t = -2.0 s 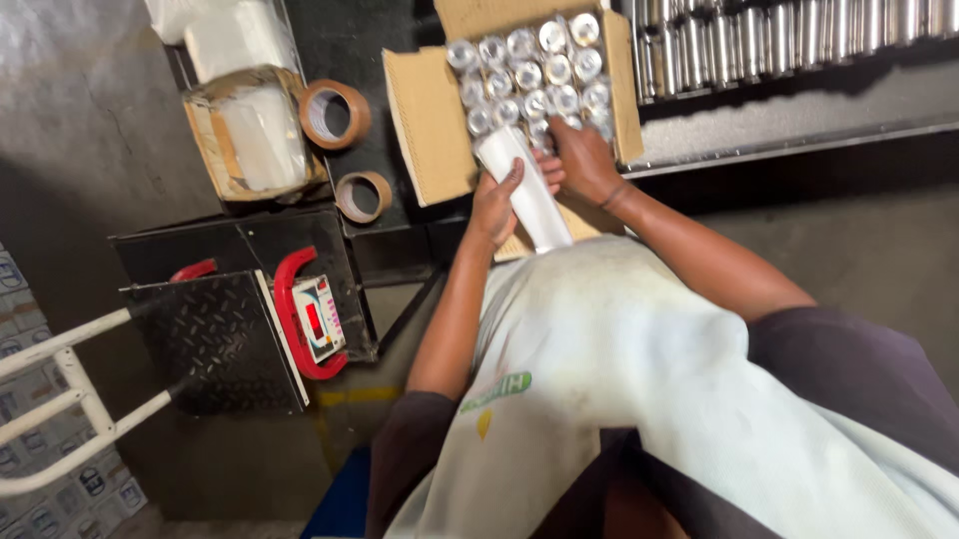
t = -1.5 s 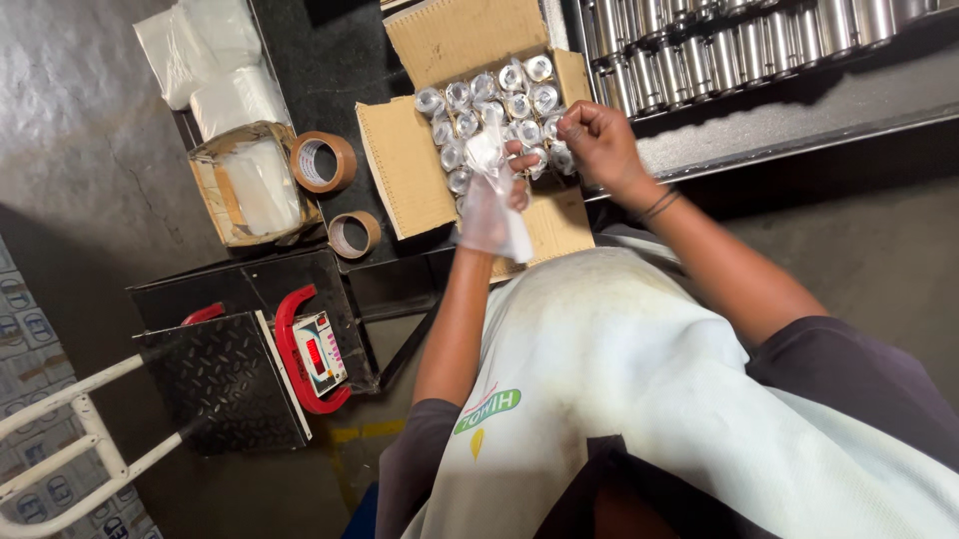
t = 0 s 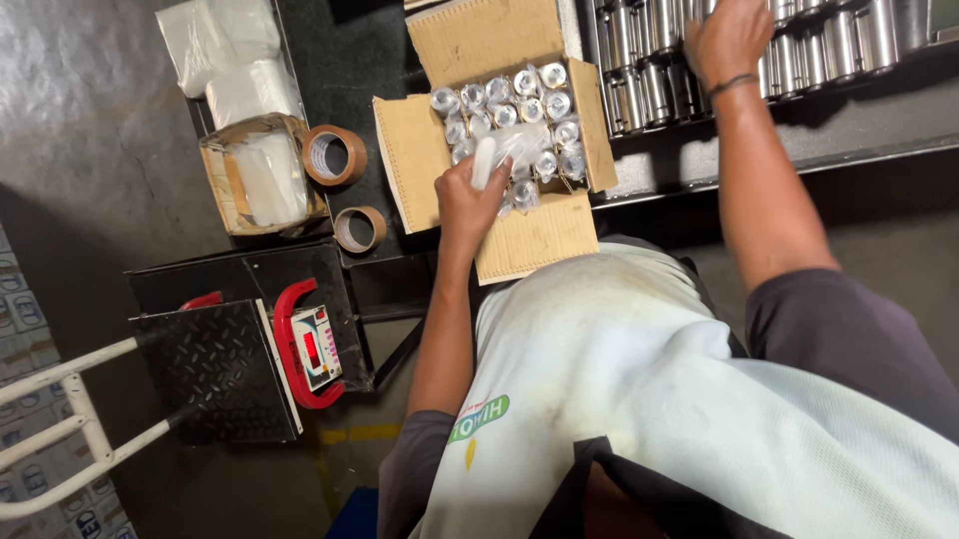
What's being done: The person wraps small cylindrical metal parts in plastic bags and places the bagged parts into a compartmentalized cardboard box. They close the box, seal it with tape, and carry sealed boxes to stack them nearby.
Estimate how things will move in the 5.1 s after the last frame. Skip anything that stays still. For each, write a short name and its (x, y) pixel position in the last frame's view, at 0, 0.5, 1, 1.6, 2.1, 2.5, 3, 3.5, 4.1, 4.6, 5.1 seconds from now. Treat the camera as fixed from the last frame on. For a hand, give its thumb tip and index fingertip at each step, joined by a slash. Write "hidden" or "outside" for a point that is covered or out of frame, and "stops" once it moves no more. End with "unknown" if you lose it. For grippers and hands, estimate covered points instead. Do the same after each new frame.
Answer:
bundle of clear plastic bags: (482, 165) (565, 177) (494, 221) (542, 201) (515, 162) (517, 162) (522, 193) (514, 176) (475, 235) (473, 259) (452, 285)
cylindrical metal part: (701, 15) (548, 157) (563, 196) hidden hidden hidden hidden hidden (551, 196) hidden hidden
cylindrical metal part: hidden hidden hidden hidden hidden (692, 34) (569, 191) (579, 178) (594, 168) (593, 179) (593, 179)
clear plastic bag: (520, 145) (516, 161) (563, 196) hidden hidden hidden hidden hidden (551, 196) hidden hidden
clear plastic bag: hidden hidden hidden (535, 148) (557, 156) (558, 160) (566, 191) (578, 189) (594, 168) (593, 179) (593, 179)
left hand: (504, 164)/(499, 163) (554, 172)/(560, 171) (498, 179)/(501, 183) (523, 167)/(532, 152) (538, 169)/(537, 166) (541, 155)/(534, 162) (529, 152)/(536, 157) (530, 168)/(525, 171) (488, 222)/(481, 231) (485, 250)/(476, 253) (461, 275)/(452, 278)
right hand: (684, 19)/outside (567, 178)/(556, 147) (559, 212)/(560, 187) (559, 162)/(564, 159) (613, 139)/(618, 91) (686, 39)/(697, 63) (581, 175)/(564, 170) (584, 193)/(581, 176) (599, 184)/(601, 176) (481, 175)/(485, 136) (407, 60)/(409, 24)

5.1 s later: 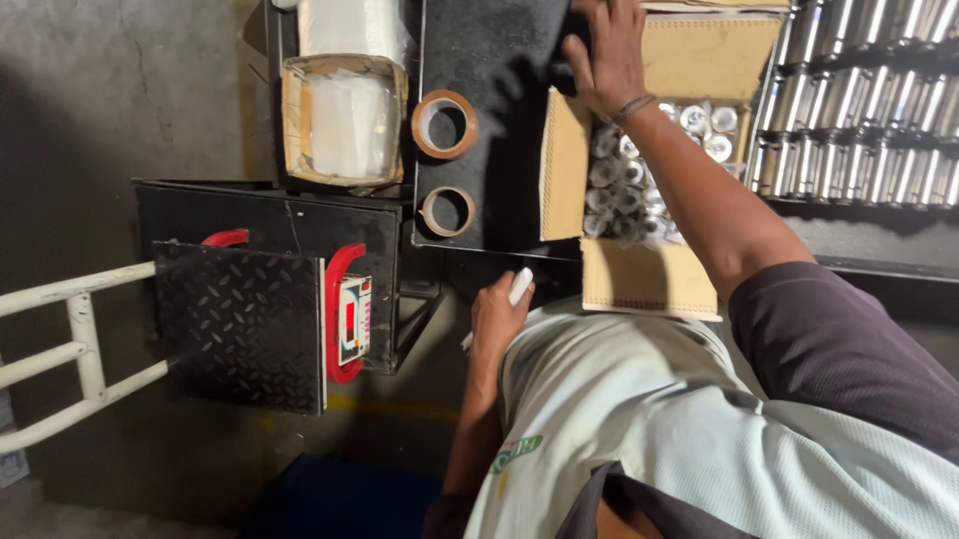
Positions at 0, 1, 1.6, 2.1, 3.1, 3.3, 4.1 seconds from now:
white cardboard box with dividers: (659, 172) (655, 167) (589, 228) (581, 235) (591, 232) (595, 230) (603, 232)
bundle of clear plastic bags: (517, 290) (584, 236) (481, 208) (465, 226) (532, 235) (531, 245) (540, 268)
thin brown tape roll: (447, 211) (447, 211) (447, 211) (447, 211) (447, 211) (447, 211) (589, 179)
left hand: (532, 283)/(517, 282) (607, 221)/(593, 234) (530, 228)/(450, 172) (519, 230)/(436, 171) (560, 224)/(573, 184) (570, 234)/(578, 196) (607, 247)/(602, 219)
right hand: (563, 52)/(577, 14) (731, 238)/(700, 235) (632, 190)/(665, 131) (586, 263)/(598, 210) (606, 294)/(634, 212) (593, 266)/(602, 209) (589, 212)/(587, 201)

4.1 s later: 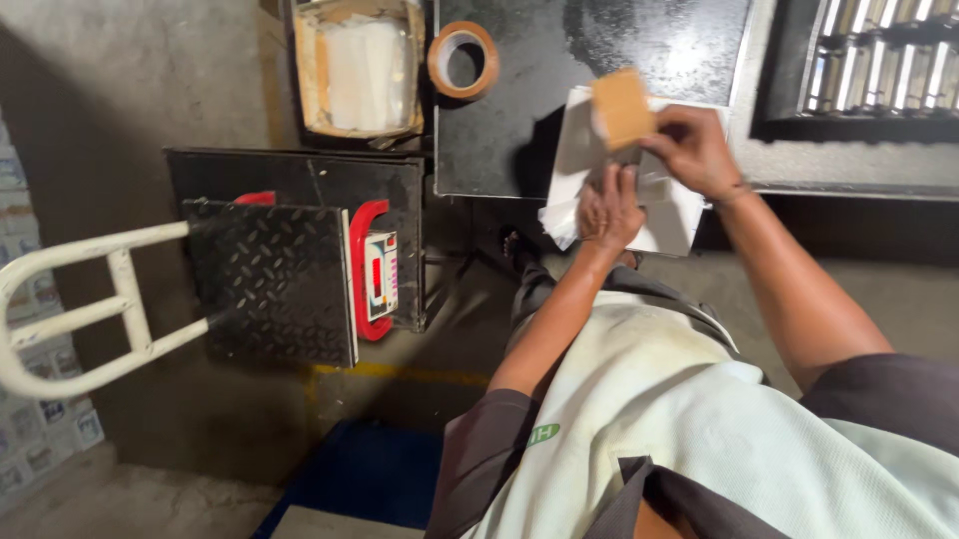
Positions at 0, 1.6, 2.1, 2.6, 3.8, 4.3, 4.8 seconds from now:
cardboard box with dividers: hidden hidden hidden hidden hidden (536, 145) (509, 135)
bundle of clear plastic bags: (569, 217) (581, 213) (582, 206) (600, 276) (526, 273) (481, 283) (568, 270)
thin brown tape roll: (620, 109) (650, 82) (640, 83) hidden (595, 257) (497, 218) (456, 162)
left hand: (641, 191)/(635, 160) (663, 201)/(620, 178) (659, 191)/(604, 160) (631, 278)/(618, 265) (563, 261)/(564, 248) (494, 273)/(496, 266) (575, 210)/(568, 206)
right hand: (621, 150)/(618, 138) (638, 46)/(630, 42) (613, 99)/(613, 90) (559, 113)/(581, 83) (597, 208)/(588, 217) (493, 243)/(494, 222) (732, 109)/(731, 96)

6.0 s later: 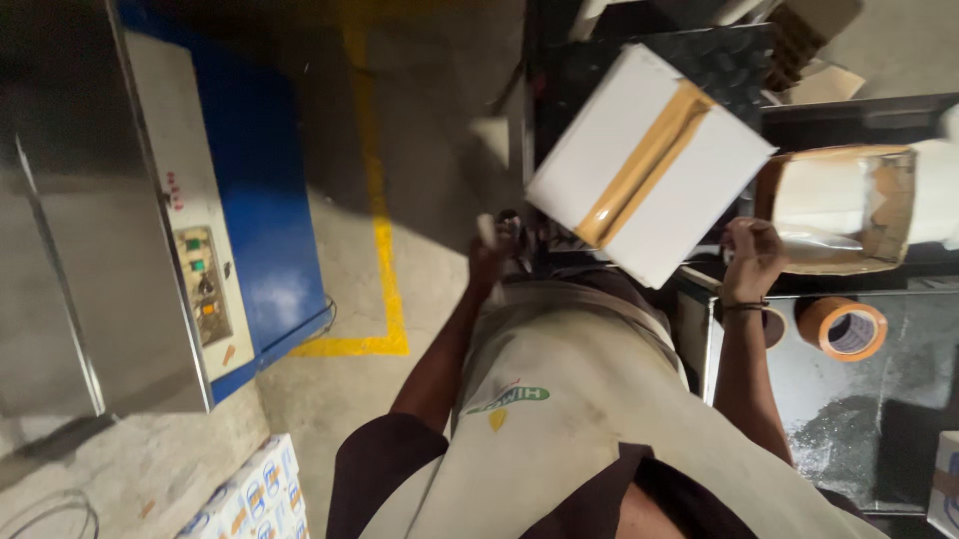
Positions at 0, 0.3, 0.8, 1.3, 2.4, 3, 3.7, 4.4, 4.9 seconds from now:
white cardboard box with dividers: (650, 165) (650, 165) (650, 234) (481, 504) outside outside outside hidden hidden
bundle of clear plastic bags: (487, 237) (495, 88) (492, 353) (491, 507) outside outside outside outside (346, 514)
left hand: (515, 221)/(515, 214) (529, 72)/(541, 72) (574, 235)/(578, 228) (498, 496)/(510, 486) outside outside outside outside (362, 521)/(359, 516)
right hand: (750, 212)/(741, 217) (817, 120)/(774, 115) (753, 124)/(708, 113) (423, 452)/(428, 457) outside outside outside outside (513, 529)/(519, 518)

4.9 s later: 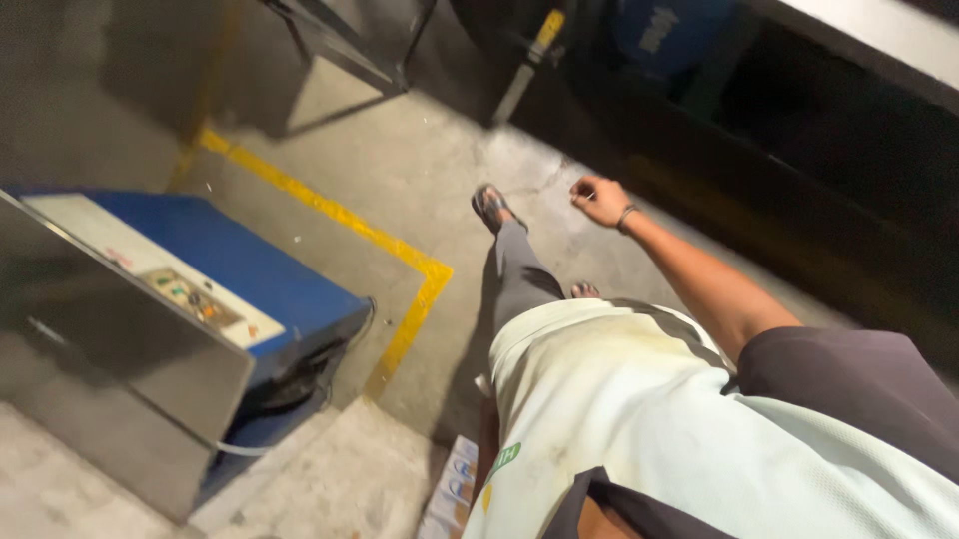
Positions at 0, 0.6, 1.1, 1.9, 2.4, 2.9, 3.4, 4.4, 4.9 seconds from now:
bundle of clear plastic bags: (484, 385) (364, 89) (407, 93) outside outside outside outside outside outside
left hand: (502, 376)/(502, 380) (378, 52)/(386, 55) (429, 71)/(429, 81) outside outside outside outside outside outside
right hand: (564, 196)/(566, 189) outside unknown

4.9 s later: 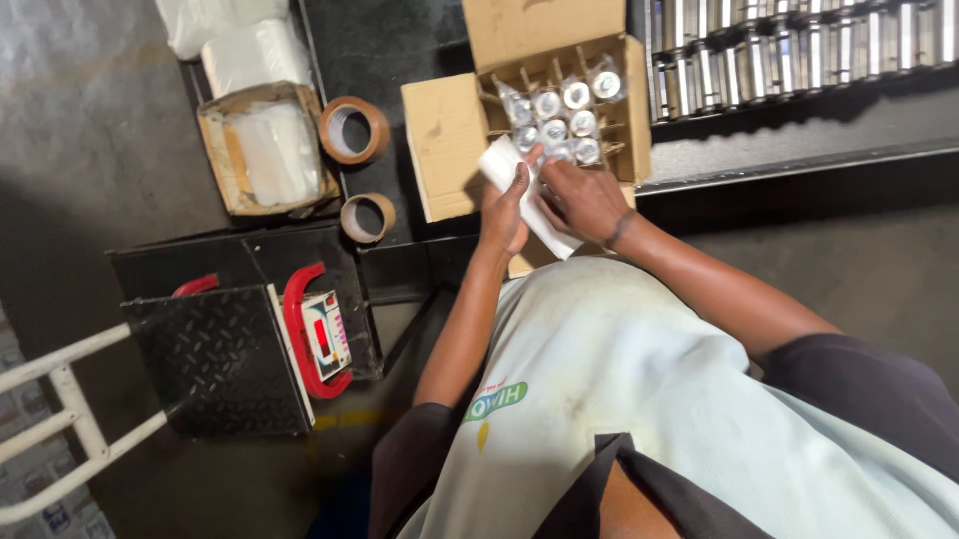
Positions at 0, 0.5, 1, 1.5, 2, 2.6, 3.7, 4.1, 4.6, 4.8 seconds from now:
bundle of clear plastic bags: (527, 198) (556, 197) (510, 175) (527, 169) (493, 219) (493, 221) (532, 166) (523, 193) (501, 233) (504, 204)
cylindrical metal part: hidden hidden hidden (648, 116) (552, 200) (531, 164) hidden hidden (546, 187) hidden
cylindrical metal part: hidden hidden hidden hidden hidden hidden (660, 111) (570, 178) (505, 142) hidden
clear plastic bag: hidden (596, 210) (553, 148) (566, 138) (542, 196) (531, 164) hidden hidden (546, 187) hidden
clear plastic bag: hidden hidden hidden hidden hidden hidden (570, 142) (563, 177) (505, 142) hidden
left hand: (524, 176)/(526, 161) (588, 176)/(575, 177) (534, 166)/(516, 182) (549, 159)/(537, 162) (487, 180)/(494, 184) (491, 187)/(498, 174) (551, 158)/(540, 162) (524, 157)/(531, 158) (496, 206)/(503, 196) (498, 183)/(504, 166)
right hand: (550, 184)/(558, 173) (595, 183)/(593, 142) (706, 160)/(732, 138) (663, 127)/(662, 143) (553, 181)/(540, 178) (514, 187)/(514, 170) (682, 115)/(670, 131) (571, 165)/(564, 168) (528, 155)/(505, 136) (527, 180)/(530, 163)

